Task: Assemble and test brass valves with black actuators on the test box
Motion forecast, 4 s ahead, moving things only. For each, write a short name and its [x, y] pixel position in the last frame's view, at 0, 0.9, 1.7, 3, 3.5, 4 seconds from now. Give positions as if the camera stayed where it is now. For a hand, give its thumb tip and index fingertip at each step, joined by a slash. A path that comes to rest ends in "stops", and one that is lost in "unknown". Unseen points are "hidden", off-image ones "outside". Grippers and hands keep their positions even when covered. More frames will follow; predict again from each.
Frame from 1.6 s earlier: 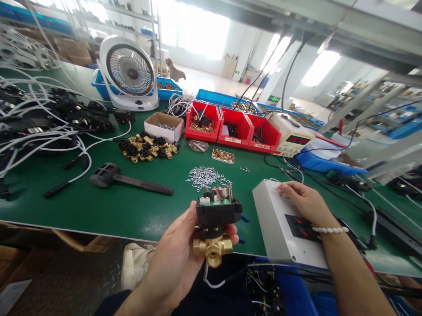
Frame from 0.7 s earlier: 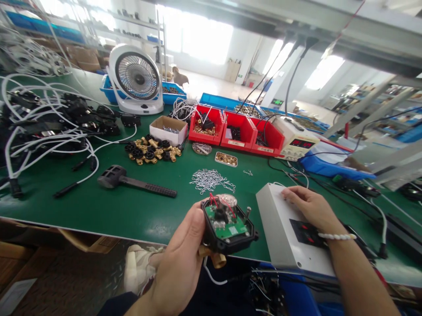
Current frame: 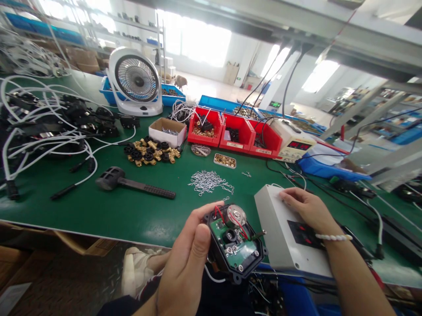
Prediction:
brass valve with black actuator and white cable: [233, 241] [220, 228] [190, 248] [194, 229] [215, 228] [219, 235]
left hand: [205, 217]/[215, 203] [201, 209]/[226, 215] [203, 219]/[221, 230] [189, 204]/[219, 211] [201, 208]/[214, 200] [203, 215]/[220, 211]

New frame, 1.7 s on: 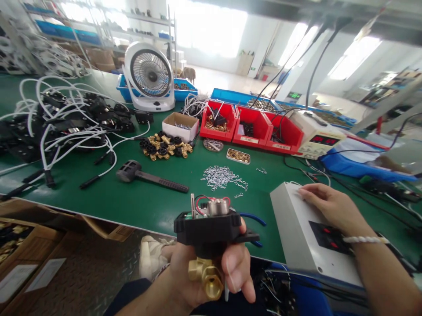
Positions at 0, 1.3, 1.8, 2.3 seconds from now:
brass valve with black actuator and white cable: [210, 241] [211, 223] [233, 224] [238, 232]
left hand: [223, 213]/[242, 226] [206, 198]/[238, 207] [219, 202]/[230, 195] [222, 209]/[237, 207]

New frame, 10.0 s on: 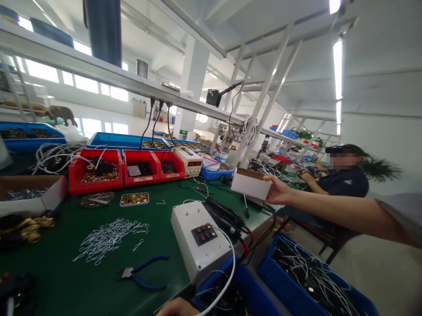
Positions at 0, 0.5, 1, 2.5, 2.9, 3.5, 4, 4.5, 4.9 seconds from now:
brass valve with black actuator and white cable: [17, 293] [17, 293] [17, 293] [17, 293] outside outside outside outside outside
white test cable with black connector: [233, 268] [235, 264] [207, 282] [195, 282] [174, 296] [174, 296] hidden hidden hidden
right hand: [263, 176]/[255, 183] [233, 174]/[226, 180] [179, 296]/[170, 293] [160, 312]/outside [179, 296]/[174, 298] [183, 211]/[184, 210] [186, 208]/[185, 213] [167, 247]/[154, 227] [108, 306]/[97, 306]

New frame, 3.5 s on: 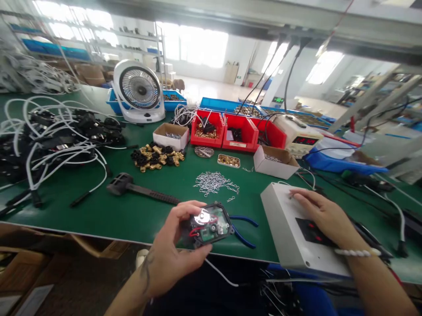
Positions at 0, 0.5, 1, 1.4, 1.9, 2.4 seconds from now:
brass valve with black actuator and white cable: [206, 226] [225, 259] [236, 274] [238, 277] [230, 264] [218, 248]
left hand: [207, 242]/[199, 213] [222, 279]/[221, 229] [231, 294]/[234, 248] [232, 294]/[238, 251] [226, 282]/[228, 233] [207, 228]/[211, 234]
right hand: [294, 196]/[289, 195] [298, 194]/[290, 199] [323, 236]/[283, 200] [256, 249]/[234, 237] outside/[236, 233] [207, 270]/[214, 228]

